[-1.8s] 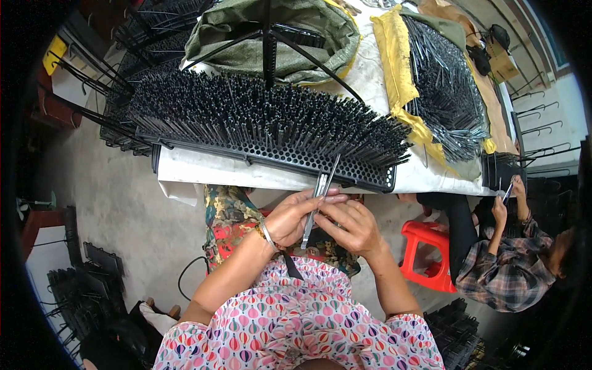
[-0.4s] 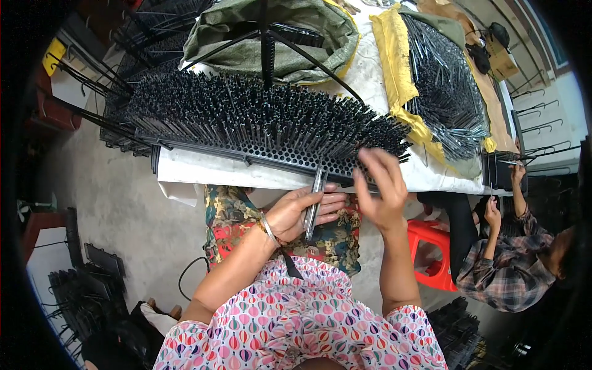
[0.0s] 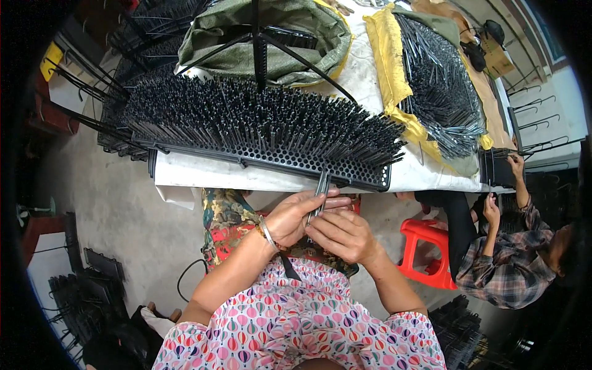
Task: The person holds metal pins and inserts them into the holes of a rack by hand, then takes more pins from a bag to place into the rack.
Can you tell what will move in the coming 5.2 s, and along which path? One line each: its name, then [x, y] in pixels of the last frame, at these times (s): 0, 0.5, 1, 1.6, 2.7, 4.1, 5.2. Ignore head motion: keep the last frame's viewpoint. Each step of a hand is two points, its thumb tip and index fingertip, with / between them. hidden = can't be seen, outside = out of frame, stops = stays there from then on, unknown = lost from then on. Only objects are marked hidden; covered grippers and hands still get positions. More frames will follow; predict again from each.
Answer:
left hand: [323, 195]/[340, 192] [328, 199]/[344, 201] [324, 201]/[340, 202] [324, 196]/[342, 198] [322, 199]/[340, 203] [330, 170]/[360, 150] [238, 41]/[242, 35]
right hand: [325, 238]/[313, 228] [379, 160]/[385, 153] [363, 155]/[369, 140] [367, 182]/[367, 169] [373, 156]/[375, 147] [392, 161]/[398, 155] [334, 51]/[328, 42]

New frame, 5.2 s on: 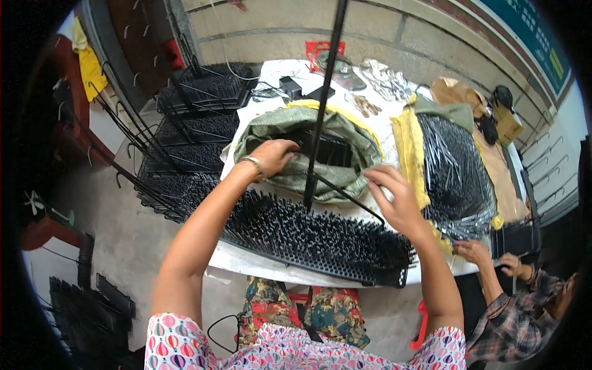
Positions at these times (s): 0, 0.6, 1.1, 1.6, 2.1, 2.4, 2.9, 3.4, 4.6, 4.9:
large bundle of metal pins: hidden hidden hidden hidden [320, 147] [305, 152] [380, 129] [324, 321] [307, 327] [334, 307]
left hand: [290, 156]/[293, 147] [300, 175]/[293, 174] [305, 172]/[298, 168] [303, 171]/[296, 167] [294, 163]/[296, 161] [271, 144]/[276, 140] [250, 251]/[267, 249] [315, 292]/[335, 311] [324, 318]/[326, 314] [348, 313]/[344, 299]
right hand: [371, 185]/[367, 176] [353, 165]/[358, 162] [323, 160]/[337, 153] [318, 159]/[327, 152] [320, 158]/[325, 145] [316, 159]/[314, 146] [388, 146]/[387, 124] [321, 330]/[315, 327] [336, 330]/[330, 323] [341, 305]/[325, 303]

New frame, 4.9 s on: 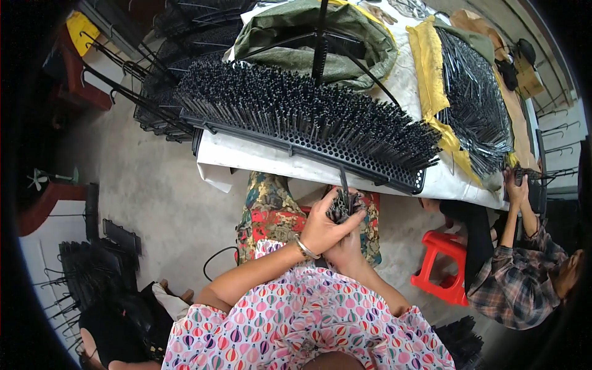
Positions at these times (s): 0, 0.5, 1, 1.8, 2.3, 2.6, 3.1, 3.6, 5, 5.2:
large bundle of metal pins: [342, 207] [330, 191] [338, 190] [339, 193] [339, 196] [337, 195] [334, 192] [316, 209] [302, 209] [304, 208]
left hand: [360, 213]/[355, 195] [352, 198]/[350, 196] [355, 196]/[355, 197] [354, 199]/[358, 195] [352, 203]/[354, 200] [351, 201]/[351, 197] [350, 193]/[353, 194] [330, 211]/[334, 210] [317, 217]/[316, 210] [317, 214]/[319, 208]
right hand: [350, 208]/[332, 203] [343, 202]/[330, 193] [351, 205]/[348, 206] [365, 196]/[353, 200] [359, 219]/[362, 204] [358, 229]/[351, 218] [378, 200]/[380, 194] [364, 126]/[371, 114] [348, 132]/[349, 115] [342, 133]/[341, 119]

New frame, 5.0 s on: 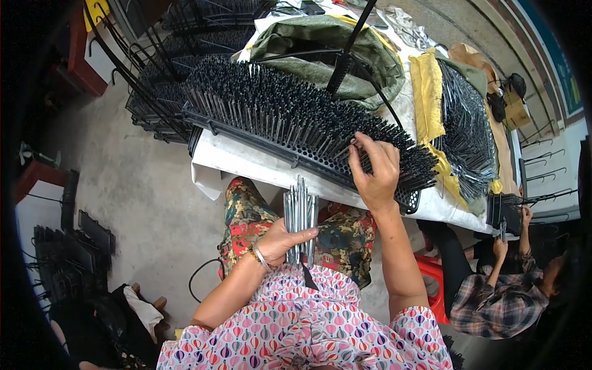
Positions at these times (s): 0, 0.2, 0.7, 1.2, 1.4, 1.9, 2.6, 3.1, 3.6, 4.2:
large bundle of metal pins: [301, 222] [302, 222] [301, 215] [317, 222] [317, 224] [314, 222] [309, 208] [311, 214] stops
left hand: [316, 231]/[314, 225] [316, 228]/[317, 223] [319, 221]/[319, 216] [335, 236]/[335, 222] [335, 235]/[336, 223] [328, 229]/[330, 222] [328, 212]/[328, 207] [328, 221]/[330, 212] [325, 225]/[330, 213] [330, 224]/[337, 219]
right hand: [357, 149]/[362, 132] [351, 149]/[353, 135] [335, 204]/[335, 189] [336, 216]/[333, 213] [339, 215]/[334, 215] [339, 224]/[344, 205] [358, 229]/[360, 222] [378, 150]/[389, 135] [363, 163]/[368, 153] [349, 204]/[348, 202]

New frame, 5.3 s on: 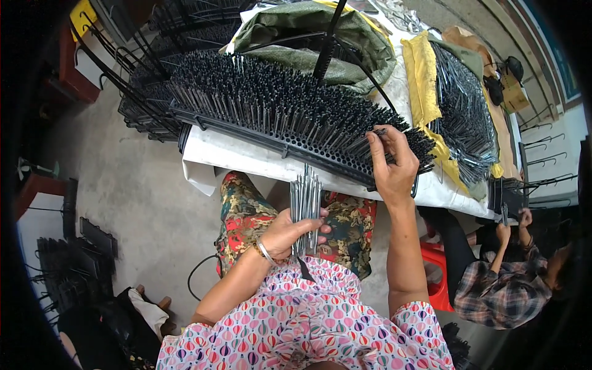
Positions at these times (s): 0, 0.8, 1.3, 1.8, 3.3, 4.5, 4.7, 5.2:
right hand: [371, 137]/[378, 129] [359, 140]/[365, 126] [336, 185]/[339, 173] [392, 159]/[401, 143] [402, 146]/[405, 138] [401, 144]/[402, 135] stops

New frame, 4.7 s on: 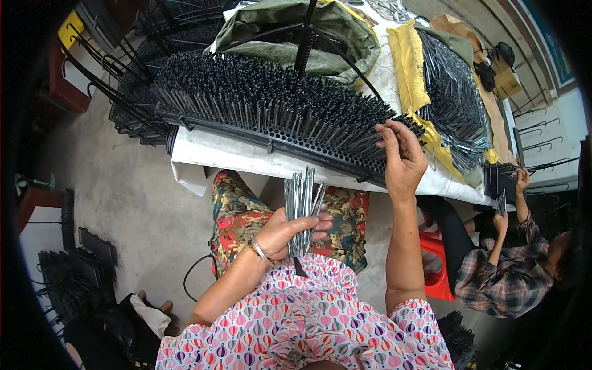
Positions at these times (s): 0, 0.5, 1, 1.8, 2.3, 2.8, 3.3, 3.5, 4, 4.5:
thin metal pin: hidden hidden hidden hidden hidden [334, 198] [372, 148] [372, 146] hidden hidden
right hand: [385, 132]/[386, 122] [385, 131]/[388, 121] [386, 134]/[388, 123] [376, 132]/[380, 120] [361, 152]/[365, 141] [354, 172]/[351, 172] [394, 138]/[399, 128] [393, 137]/[399, 128] [378, 141]/[381, 133] [326, 175]/[324, 172]

